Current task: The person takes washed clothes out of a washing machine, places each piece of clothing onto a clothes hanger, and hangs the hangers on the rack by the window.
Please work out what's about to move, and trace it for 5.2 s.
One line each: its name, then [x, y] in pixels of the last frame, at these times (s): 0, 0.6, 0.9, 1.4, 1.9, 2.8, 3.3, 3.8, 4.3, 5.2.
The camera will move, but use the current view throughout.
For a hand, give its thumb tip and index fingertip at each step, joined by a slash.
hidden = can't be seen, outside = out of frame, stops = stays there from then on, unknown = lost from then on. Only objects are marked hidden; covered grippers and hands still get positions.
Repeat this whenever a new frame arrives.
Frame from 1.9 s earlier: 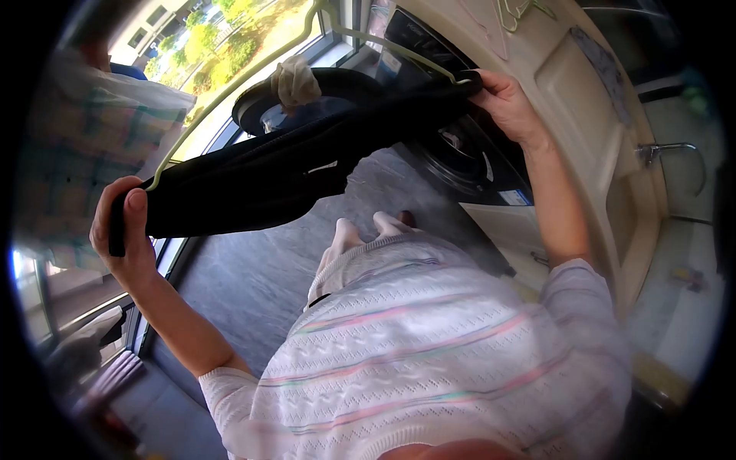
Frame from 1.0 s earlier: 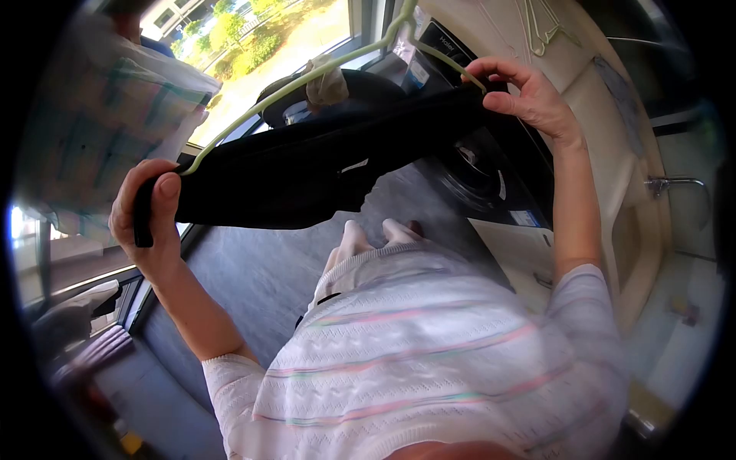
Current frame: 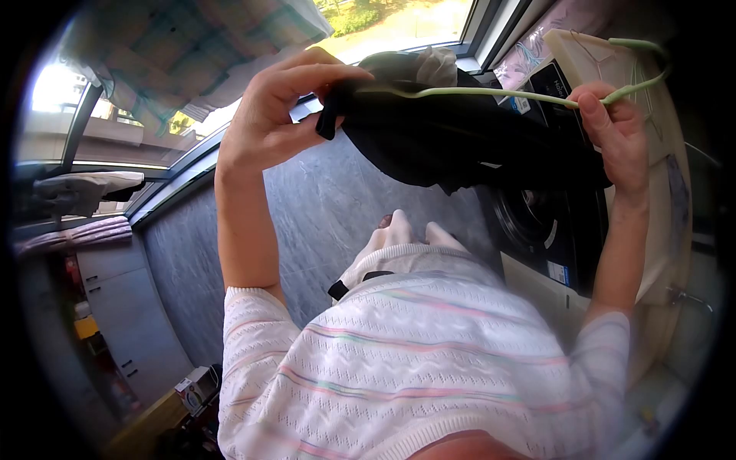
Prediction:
black shorts: [460, 140] [469, 157] [474, 151] [477, 147] [487, 148] [509, 171] [476, 121] [468, 135] [400, 127] [189, 30]
light green hanger: [563, 102] [562, 115] [561, 114] [564, 116] [568, 114] [533, 102] [478, 36] [450, 38] [425, 34] hidden
left hand: [345, 123]/[359, 83] [355, 119]/[348, 90] [361, 109]/[361, 85] [362, 99]/[368, 72] [356, 92]/[357, 68] [545, 113]/[544, 90] [465, 41]/[465, 30] [432, 47]/[435, 32] [405, 36]/[402, 32] [84, 109]/[96, 84]
right hand: [588, 99]/[571, 106] [584, 116]/[568, 121] [586, 113]/[571, 120] [584, 119]/[570, 117] [593, 121]/[578, 119] [545, 83]/[538, 108] [583, 135]/[590, 107] [591, 117]/[582, 98] [526, 92]/[527, 63] unknown

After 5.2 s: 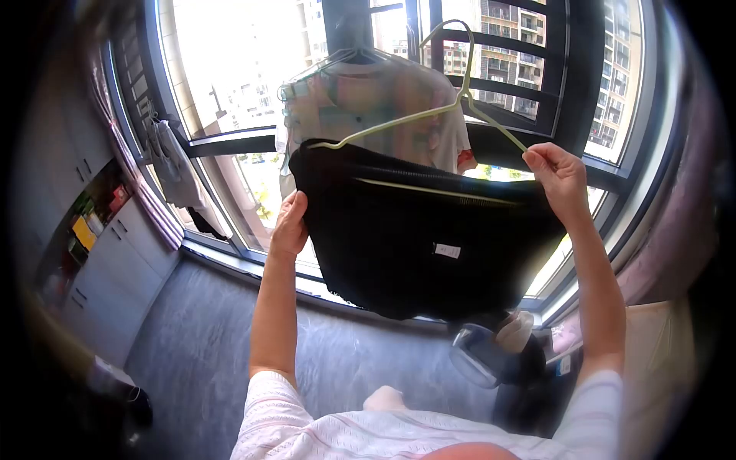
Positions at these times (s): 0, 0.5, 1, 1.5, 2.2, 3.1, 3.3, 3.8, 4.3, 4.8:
black shorts: [420, 239] [358, 172] [337, 145] [350, 144] [359, 147] [350, 149] [351, 149] [350, 145] [351, 129] [357, 127]
light green hanger: [454, 107] [399, 70] [369, 56] [369, 54] [376, 63] [359, 57] stops
left hand: [306, 191]/[319, 181] [276, 185]/[280, 173] [287, 201]/[290, 194] [249, 123]/[252, 119] [340, 20]/[341, 22] [329, 35]/[330, 34] [329, 32]/[333, 31] [311, 43]/[316, 39] [287, 90]/[290, 77] [287, 80]/[291, 74]
right hand: [527, 154]/[526, 160] [443, 98]/[445, 106] [416, 82]/[417, 83] [412, 76]/[413, 78] [417, 84]/[418, 90] [402, 72]/[405, 79] [402, 72]/[404, 78] [405, 74]/[408, 74] [445, 96]/[447, 76] [447, 79]/[449, 81]

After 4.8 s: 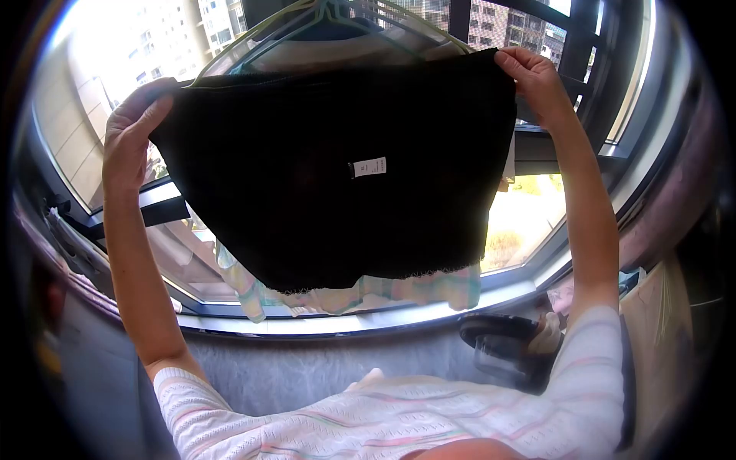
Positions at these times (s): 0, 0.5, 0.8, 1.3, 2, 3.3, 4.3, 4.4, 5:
black shorts: [345, 170] [340, 174] [335, 182] [329, 192] [336, 203] [343, 171] [316, 184] [320, 180] [326, 164]
left hand: [162, 100]/[169, 81] [163, 102]/[164, 81] [164, 105]/[161, 85] [200, 209]/[195, 191] [264, 281]/[257, 266] [256, 305]/[256, 301] [159, 116]/[165, 103] [160, 117]/[163, 102] [164, 98]/[171, 89]
right hand: [497, 57]/[490, 59] [502, 55]/[496, 47] [502, 59]/[498, 54] [511, 139]/[501, 128] [480, 230]/[477, 205] [539, 142]/[532, 131] [489, 45]/[481, 51] [492, 42]/[485, 47] [494, 41]/[488, 43]

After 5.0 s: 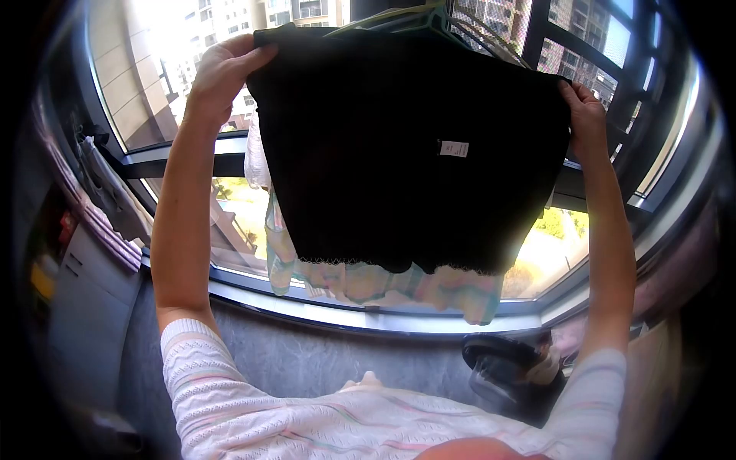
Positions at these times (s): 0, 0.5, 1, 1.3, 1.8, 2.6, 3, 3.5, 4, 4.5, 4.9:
left hand: [271, 47]/[275, 42] [270, 50]/[274, 52] [268, 54]/[274, 49] [271, 45]/[275, 40] [268, 55]/[272, 50] [249, 70]/[250, 57] [255, 67]/[257, 51] [271, 57]/[275, 45] [271, 53]/[275, 42] [276, 39]/[280, 30] [282, 33]/[287, 24]
right hand: [561, 81]/[555, 81] [557, 85]/[553, 79] [562, 91]/[558, 79] [564, 95]/[561, 85] [564, 98]/[557, 96] [585, 179]/[581, 175] [588, 174]/[585, 168] [558, 103]/[555, 95] [559, 99]/[557, 99] [562, 100]/[559, 99] [560, 108]/[559, 104]

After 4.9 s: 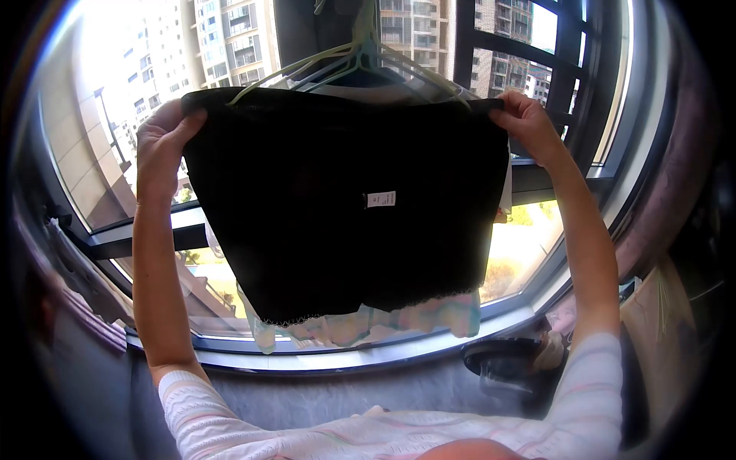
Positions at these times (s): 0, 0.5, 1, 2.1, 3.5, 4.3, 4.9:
black shorts: [351, 201] [349, 201] [349, 205] [374, 227] hidden hidden hidden
left hand: [199, 112]/[203, 99] [193, 118]/[197, 107] [201, 126]/[205, 110] [293, 303]/[295, 292] [505, 441]/[508, 439] outside outside
right hand: [490, 114]/[489, 110] [487, 105]/[483, 102] [483, 107]/[483, 91] [480, 365]/[480, 357] outside [568, 415]/[568, 411] [564, 405]/[565, 400]

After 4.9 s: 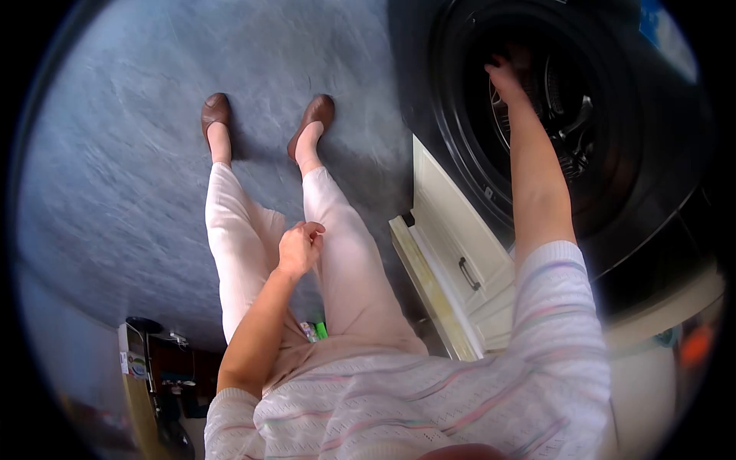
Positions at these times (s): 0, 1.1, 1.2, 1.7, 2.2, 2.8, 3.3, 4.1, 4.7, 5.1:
white patterned bra: [524, 87] [524, 87] [524, 87] [524, 87] [524, 87] [510, 62] [508, 79] [410, 456] outside outside
left hand: [316, 240]/[320, 234] [248, 270]/[252, 260] [241, 271]/[245, 262] [227, 271]/[233, 262] [296, 246]/[299, 240] [328, 237]/[331, 230] [319, 232]/[322, 225] [431, 411]/[446, 376] outside unknown

